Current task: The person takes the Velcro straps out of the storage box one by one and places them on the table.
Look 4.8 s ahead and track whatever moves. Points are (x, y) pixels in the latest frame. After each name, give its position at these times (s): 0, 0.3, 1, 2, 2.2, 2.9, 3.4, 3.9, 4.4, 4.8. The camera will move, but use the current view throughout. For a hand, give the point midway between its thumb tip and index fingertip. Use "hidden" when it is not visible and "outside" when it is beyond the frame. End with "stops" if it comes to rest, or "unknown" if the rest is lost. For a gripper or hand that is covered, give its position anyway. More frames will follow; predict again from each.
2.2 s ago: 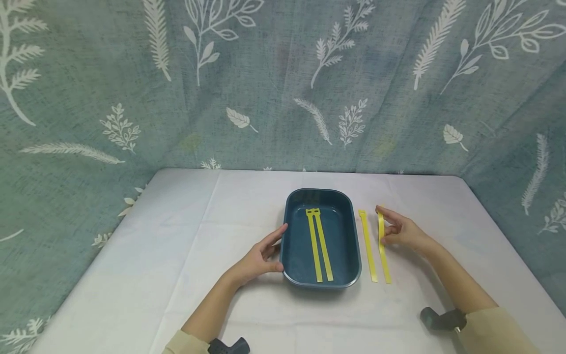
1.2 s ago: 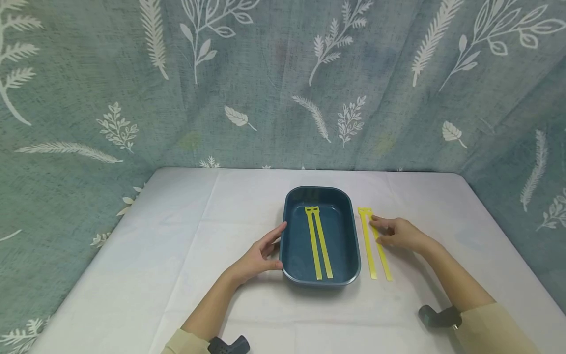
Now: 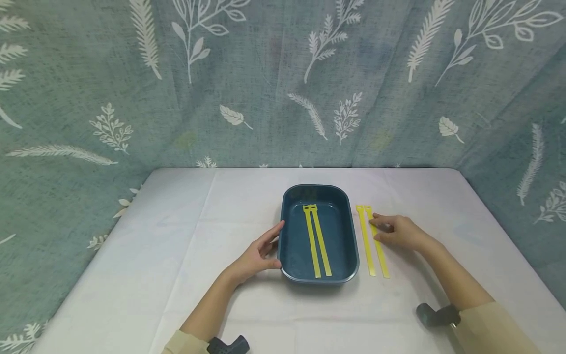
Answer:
yellow Velcro strap: (312, 241) (312, 241) (312, 241) (312, 241) (312, 241) (311, 241) (302, 241) (296, 234) (294, 222) (297, 217)
right hand: (360, 230) (361, 226) (352, 206) (303, 192) (296, 198) (292, 214) (286, 214) (284, 209) (281, 191) (282, 187)

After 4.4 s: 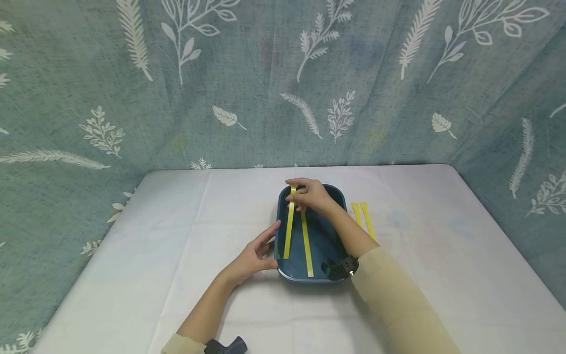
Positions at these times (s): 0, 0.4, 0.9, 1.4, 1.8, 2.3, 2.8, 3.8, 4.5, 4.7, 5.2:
yellow Velcro strap: (289, 222) (292, 217) (296, 213) (312, 204) (326, 202) (356, 211) (382, 233) (385, 242) stops
right hand: (276, 191) (277, 187) (282, 184) (299, 176) (312, 174) (338, 183) (360, 202) (366, 219) stops

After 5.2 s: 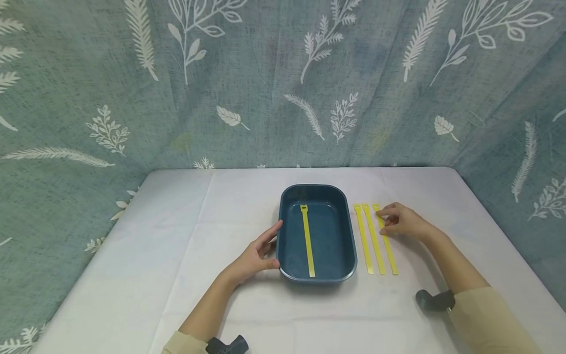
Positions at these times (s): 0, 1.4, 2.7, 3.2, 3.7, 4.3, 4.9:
yellow Velcro strap: (308, 241) (308, 241) (308, 241) (303, 241) (295, 242) (292, 234) (299, 237)
right hand: (366, 222) (339, 187) (291, 203) (290, 214) (283, 216) (280, 209) (279, 207)

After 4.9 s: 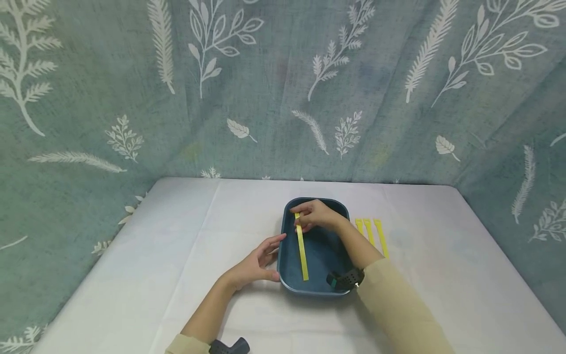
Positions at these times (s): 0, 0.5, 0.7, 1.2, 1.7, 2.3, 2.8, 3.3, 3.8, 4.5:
yellow Velcro strap: (302, 247) (306, 235) (308, 230) (317, 221) (348, 212) (383, 221) (408, 239) (409, 254) (403, 258) (399, 257)
right hand: (283, 217) (287, 209) (288, 205) (298, 196) (331, 189) (365, 199) (388, 213) (386, 229) (380, 232) (378, 234)

